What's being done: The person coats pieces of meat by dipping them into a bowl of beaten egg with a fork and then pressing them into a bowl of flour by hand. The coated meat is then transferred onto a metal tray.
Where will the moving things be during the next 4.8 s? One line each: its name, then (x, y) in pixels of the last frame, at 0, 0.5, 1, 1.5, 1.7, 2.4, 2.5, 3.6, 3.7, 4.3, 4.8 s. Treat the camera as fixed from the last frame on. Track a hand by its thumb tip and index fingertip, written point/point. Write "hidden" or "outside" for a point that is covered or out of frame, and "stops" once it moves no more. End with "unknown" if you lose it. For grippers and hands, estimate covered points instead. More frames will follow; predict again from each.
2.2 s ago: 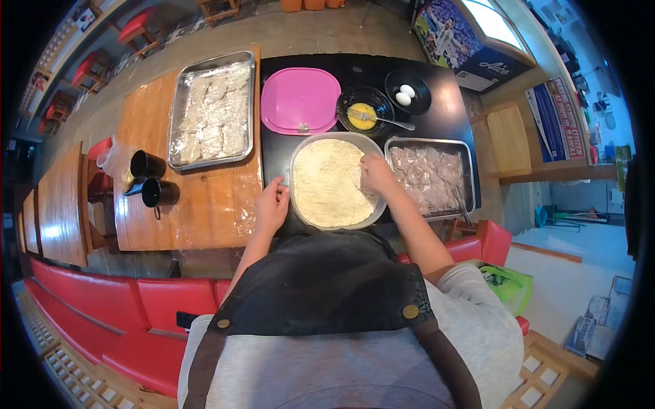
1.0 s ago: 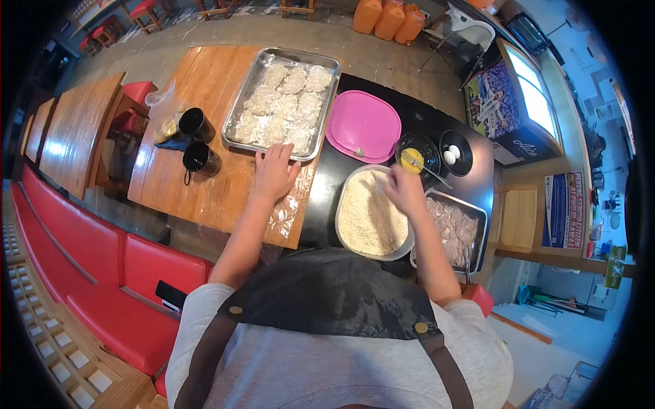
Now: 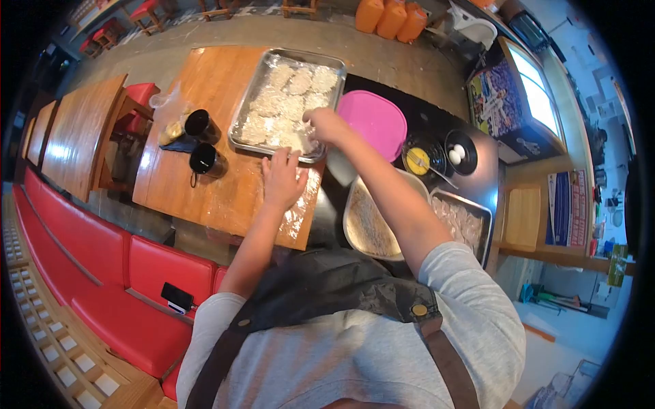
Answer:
metal fork: (433, 171) (433, 171) (433, 171) (433, 171) (433, 171) (429, 168) (428, 166) (391, 123) (392, 126) (389, 133) (391, 134)
metal tongs: (473, 264) (473, 264) (473, 264) (475, 259) (473, 257) (475, 263) (476, 264) (473, 257) (471, 256) (475, 248) (472, 242)
left hand: (303, 168)/(297, 150) (345, 208)/(341, 209) (348, 208)/(343, 215) (345, 206)/(340, 214) (342, 206)/(345, 206) (451, 187)/(459, 179) (451, 185)/(457, 179) (389, 116)/(383, 116) (393, 117)/(386, 117) (391, 129)/(384, 128) (395, 130)/(389, 130)
right hand: (312, 137)/(305, 121) (408, 216)/(412, 216) (432, 219)/(433, 214) (487, 259)/(486, 260) (484, 259)/(483, 259) (485, 269)/(487, 271) (487, 270)/(489, 271) (476, 261)/(480, 262) (472, 262)/(477, 264) (479, 255)/(484, 248) (476, 250)/(480, 243)

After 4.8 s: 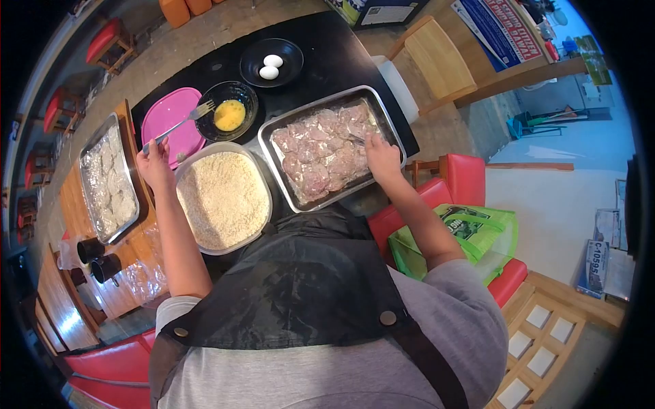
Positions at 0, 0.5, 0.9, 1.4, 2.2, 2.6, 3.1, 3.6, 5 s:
metal fork: (178, 126) (180, 128) (180, 132) (181, 131) (181, 135) (179, 136) (179, 136) (178, 136) (170, 149)
metal tongs: (361, 140) (363, 136) (363, 137) (357, 137) (386, 142) (382, 139) (379, 143) (372, 140) (220, 107)
thin raw meat strip: hidden hidden hidden hidden hidden hidden hidden (359, 144) (226, 110)
left hand: (151, 138)/(151, 141) (152, 141)/(152, 145) (151, 145)/(151, 150) (153, 143)/(153, 147) (154, 148)/(154, 151) (152, 149)/(151, 150) (152, 148)/(152, 151) (152, 150)/(152, 153) (140, 169)/(141, 172)
right hand: (372, 145)/(372, 134) (375, 143)/(372, 138) (376, 142)/(374, 137) (369, 144)/(369, 138) (393, 139)/(394, 136) (387, 140)/(388, 144) (387, 144)/(388, 142) (380, 140)/(382, 139) (240, 96)/(244, 94)

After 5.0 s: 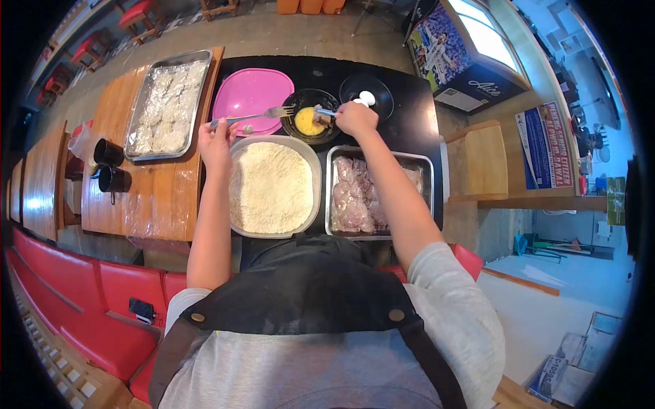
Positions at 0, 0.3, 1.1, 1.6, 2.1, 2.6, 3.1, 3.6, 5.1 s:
metal fork: (252, 117) (254, 120) (277, 108) (299, 122) (324, 133) (308, 123) (295, 115) (288, 120) (275, 130)
metal tongs: (330, 112) (337, 113) (369, 163) (362, 151) (373, 171) (376, 173) (386, 181) (389, 209) (375, 156)
small raw meat piece: hidden hidden hidden hidden hidden hidden hidden (377, 209) (351, 148)
left hand: (222, 116)/(220, 119) (227, 118)/(224, 120) (257, 104)/(252, 106) (296, 122)/(289, 127) (325, 139)/(323, 133) (311, 124)/(308, 123) (287, 115)/(281, 124) (275, 119)/(269, 131) (251, 130)/(246, 139)
right hand: (339, 113)/(341, 113) (351, 115)/(354, 114) (376, 171)/(379, 171) (371, 158)/(372, 156) (379, 177)/(381, 176) (383, 181)/(384, 181) (394, 185)/(396, 184) (398, 209)/(399, 209) (388, 161)/(389, 159)

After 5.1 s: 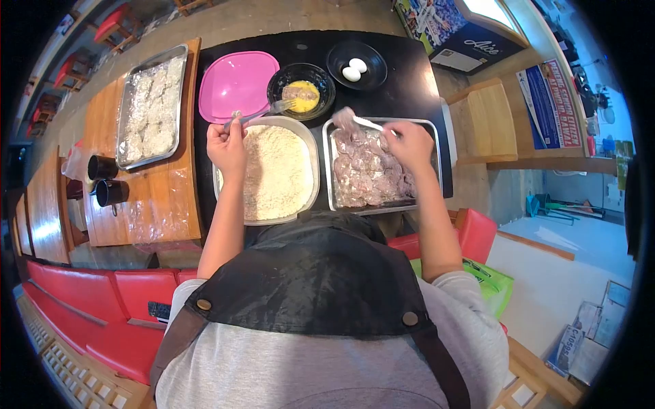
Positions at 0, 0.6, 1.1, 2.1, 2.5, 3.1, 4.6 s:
metal fork: (260, 112) (246, 130) (283, 159) (293, 166) (297, 169) (293, 171) (293, 154)
metal tongs: (372, 125) (332, 104) (393, 168) (391, 176) (388, 173) (414, 159) (413, 150)
small raw meat piece: (344, 120) (309, 105) stops
large raw meat piece: hidden hidden hidden hidden hidden (397, 146) (297, 97)
left hand: (235, 117)/(231, 127) (217, 141)/(214, 150) (250, 159)/(243, 168) unknown
right hand: (386, 129)/(387, 127) (339, 107)/(347, 107) (398, 175)/(401, 170) (400, 182)/(404, 177) (396, 181)/(399, 179) (426, 165)/(428, 164) (414, 156)/(422, 156)

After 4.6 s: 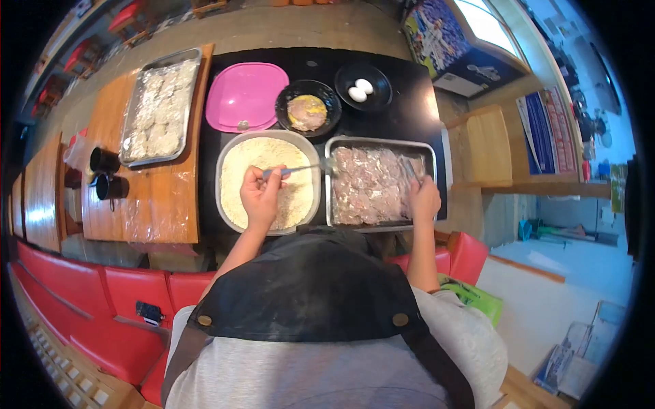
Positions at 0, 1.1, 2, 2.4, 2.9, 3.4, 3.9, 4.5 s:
metal fork: (300, 169) (341, 93) (335, 99) (339, 104) (337, 106) (336, 111) stops
metal tongs: (412, 173) hidden hidden hidden hidden hidden (408, 210) (408, 210)
small raw meat piece: (317, 122) (317, 122) (317, 122) (317, 122) (317, 122) (317, 122) (317, 122) (242, 169)
left hand: (277, 170)/(270, 176) (198, 186)/(200, 179) (212, 188)/(220, 194) (209, 192)/(214, 199) (212, 195)/(218, 202) (201, 202)/(208, 200) (198, 199)/(201, 193) (213, 202)/(214, 194)
right hand: (412, 178)/(420, 179) (352, 83)/(351, 84) (348, 87)/(346, 89) (353, 94)/(352, 94) (353, 95)/(352, 95) (350, 106)/(348, 105) (289, 174)/(295, 162) (240, 173)/(242, 155)

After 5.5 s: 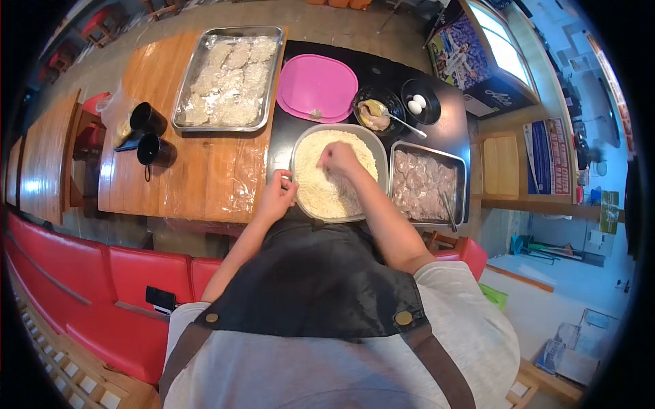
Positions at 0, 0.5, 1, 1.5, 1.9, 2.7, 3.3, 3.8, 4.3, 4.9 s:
left hand: (297, 182)/(290, 173) (297, 182)/(290, 173) (297, 182)/(290, 172) (298, 182)/(289, 171) (318, 169)/(315, 152) (329, 174)/(312, 141) (329, 173)/(311, 141) (328, 167)/(313, 134) stops
right hand: (316, 166)/(324, 159) (333, 161)/(343, 142) (343, 184)/(360, 160) (320, 146)/(326, 145) (327, 153)/(328, 155) (336, 153)/(340, 144) (334, 158)/(336, 157) (337, 182)/(338, 161) (330, 148)/(332, 147) (341, 169)/(342, 169)

